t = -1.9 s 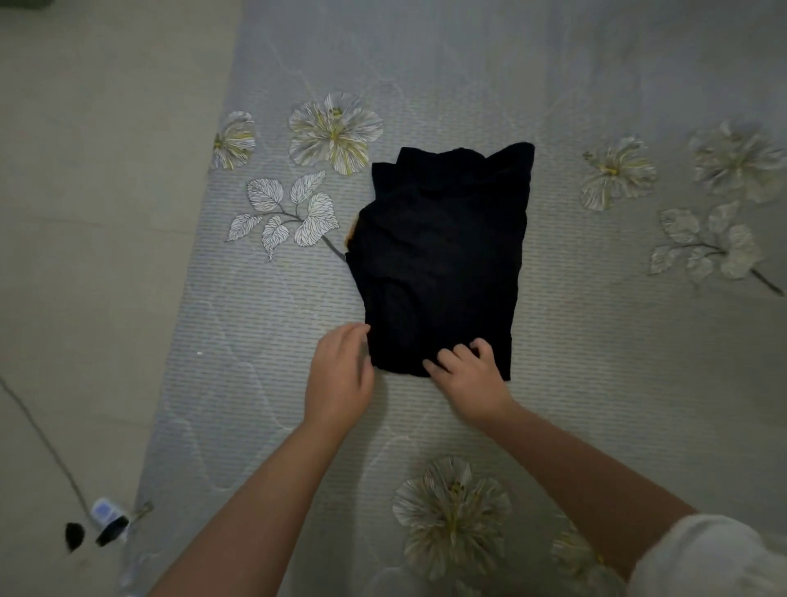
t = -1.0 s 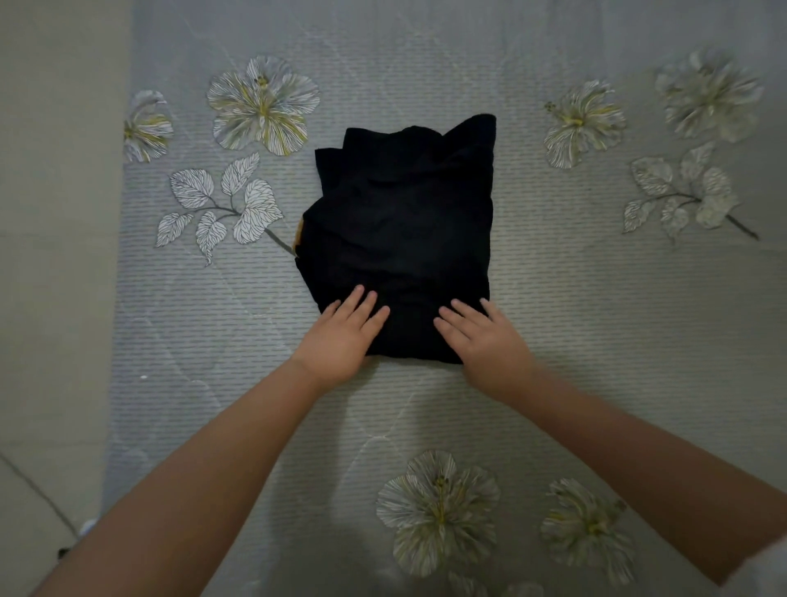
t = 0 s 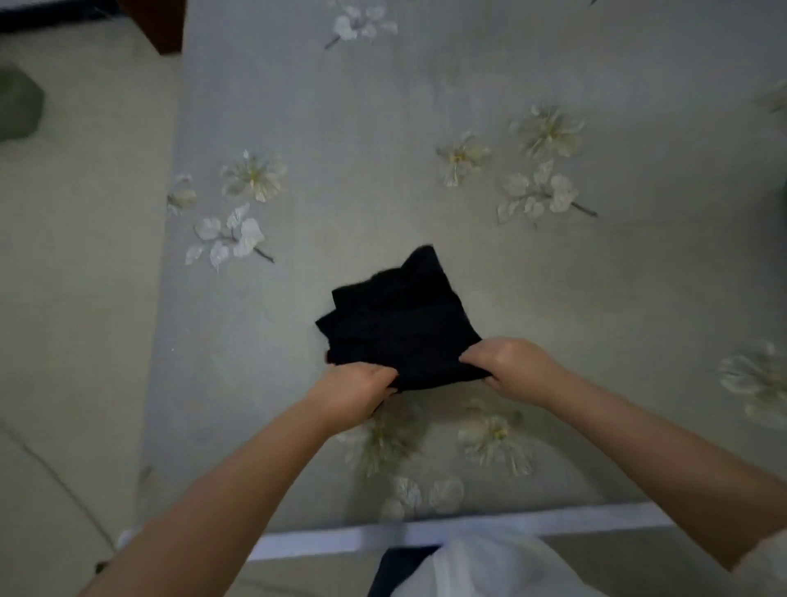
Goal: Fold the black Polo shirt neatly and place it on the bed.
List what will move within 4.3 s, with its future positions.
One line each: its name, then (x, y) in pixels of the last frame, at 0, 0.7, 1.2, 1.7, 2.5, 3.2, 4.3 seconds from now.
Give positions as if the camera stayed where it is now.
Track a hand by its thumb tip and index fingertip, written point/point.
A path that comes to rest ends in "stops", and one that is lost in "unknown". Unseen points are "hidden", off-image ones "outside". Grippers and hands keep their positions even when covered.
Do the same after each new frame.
black polo shirt: (400, 326) (415, 356) (440, 354) (460, 359) outside hidden hidden
left hand: (392, 380)/(387, 376) (341, 400)/(363, 368) (424, 418)/(434, 383) (427, 405)/(436, 393) outside unknown
right hand: (478, 368)/(452, 351) (379, 430)/(385, 385) (483, 430)/(469, 417) (512, 425)/(489, 399) outside unknown

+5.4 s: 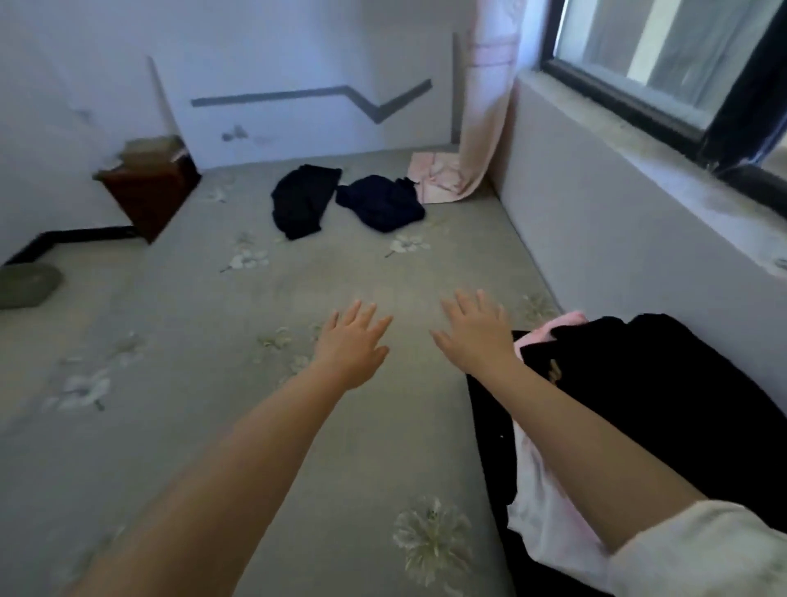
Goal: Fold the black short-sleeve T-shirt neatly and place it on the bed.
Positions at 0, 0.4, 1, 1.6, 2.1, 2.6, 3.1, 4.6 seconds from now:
left hand: (388, 342)/(390, 306) (203, 349)/(200, 315) outside outside outside outside outside (248, 198)/(257, 202)
right hand: (430, 327)/(442, 292) (251, 336)/(261, 302) outside outside outside outside outside/(6, 211) (276, 207)/(282, 210)

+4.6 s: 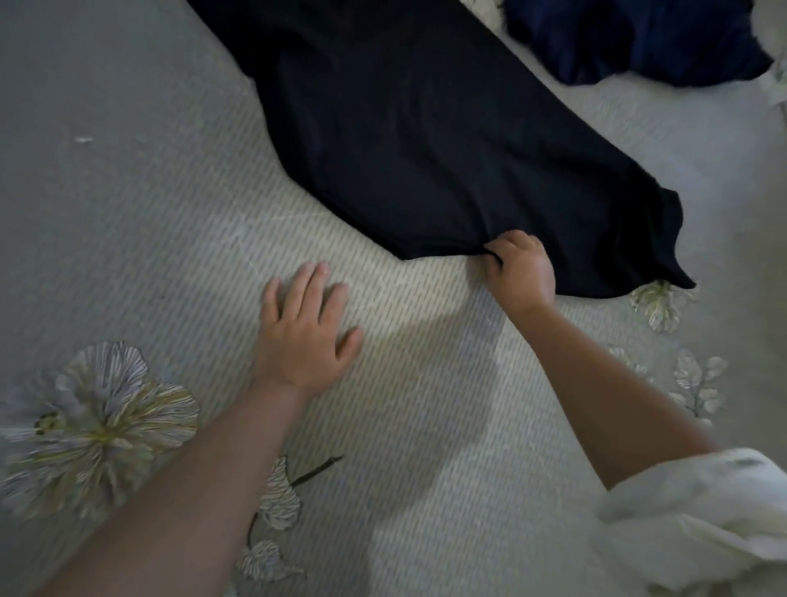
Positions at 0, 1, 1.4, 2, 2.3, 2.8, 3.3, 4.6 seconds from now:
black printed T-shirt: (430, 135) (474, 341) (510, 447) hidden hidden hidden outside (430, 377)
left hand: (356, 331)/(328, 303) (341, 460)/(360, 434) (395, 558)/(397, 512) unknown
right hand: (489, 250)/(489, 236) (502, 582)/(490, 547) outside/(628, 587) unknown

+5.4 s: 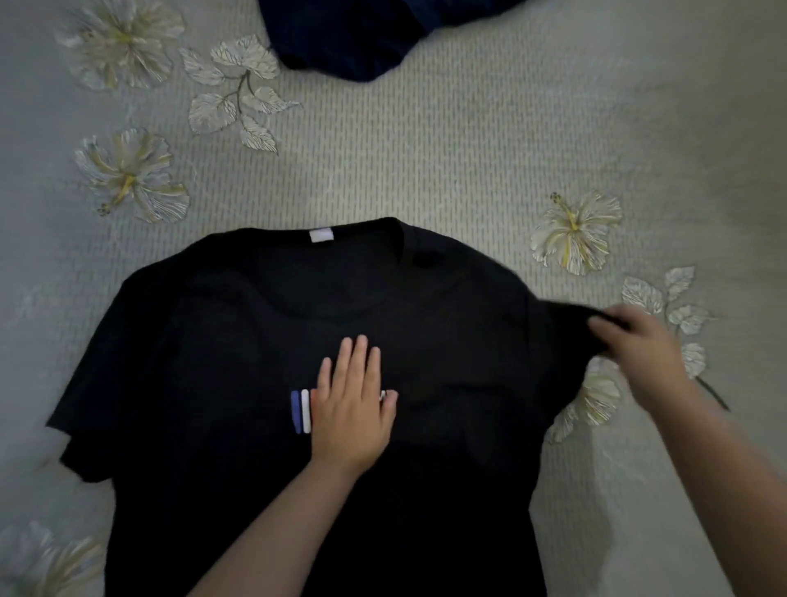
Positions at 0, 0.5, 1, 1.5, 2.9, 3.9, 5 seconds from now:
black printed T-shirt: (326, 443) (355, 464) (365, 448) (358, 462) (276, 464) (336, 493) outside
left hand: (391, 393)/(369, 364) (400, 391)/(366, 355) (421, 244)/(411, 243) (365, 356)/(352, 330) outside/(13, 386) (261, 505)/(264, 453) outside
right hand: (584, 320)/(577, 324) (573, 352)/(588, 370) (585, 352)/(607, 332) (449, 441)/(455, 383) (224, 403)/(251, 365) (431, 509)/(433, 467) outside

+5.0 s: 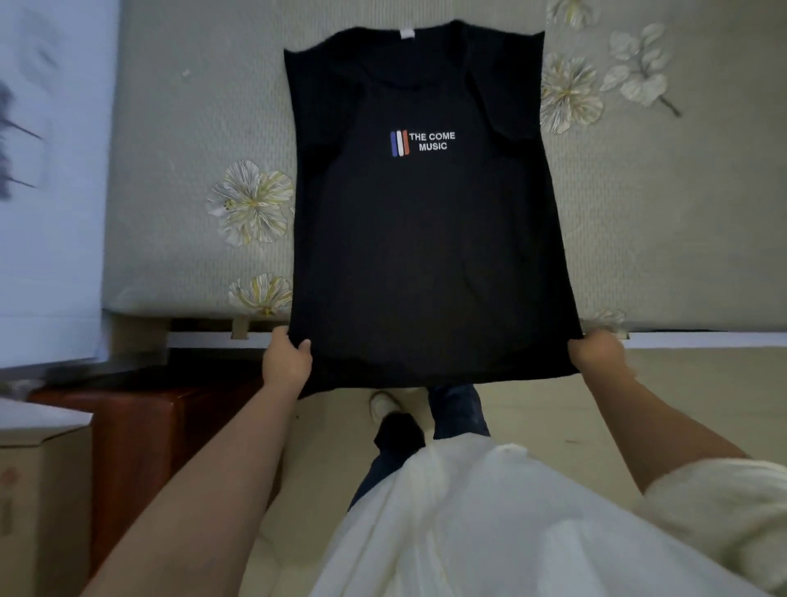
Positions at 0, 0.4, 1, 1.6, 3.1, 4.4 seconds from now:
black printed T-shirt: (428, 215) (432, 167) (420, 100) (414, 112) (405, 112) (335, 103)
left hand: (305, 338)/(291, 329) (309, 195)/(311, 185) (282, 14)/(247, 26) (335, 130)/(310, 117) (328, 135)/(305, 114) (287, 164)/(283, 147)
right hand: (574, 347)/(581, 363) (565, 172)/(569, 165) (534, 23)/(561, 16) (511, 77)/(524, 61) (526, 133)/(534, 144) (396, 196)/(385, 180)

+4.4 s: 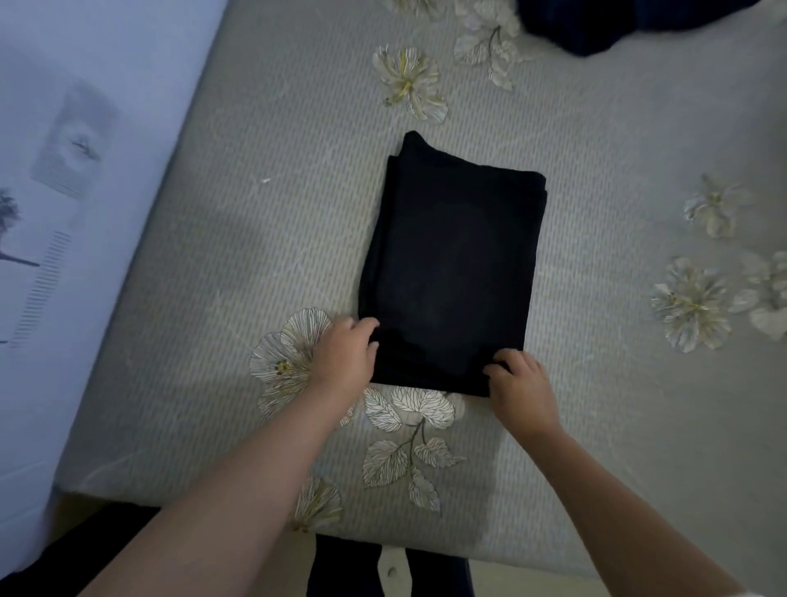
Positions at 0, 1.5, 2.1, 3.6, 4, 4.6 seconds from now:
black printed T-shirt: (451, 271) outside outside outside outside outside
left hand: (376, 335)/(372, 305) outside unknown
right hand: (499, 398)/(492, 378) outside unknown

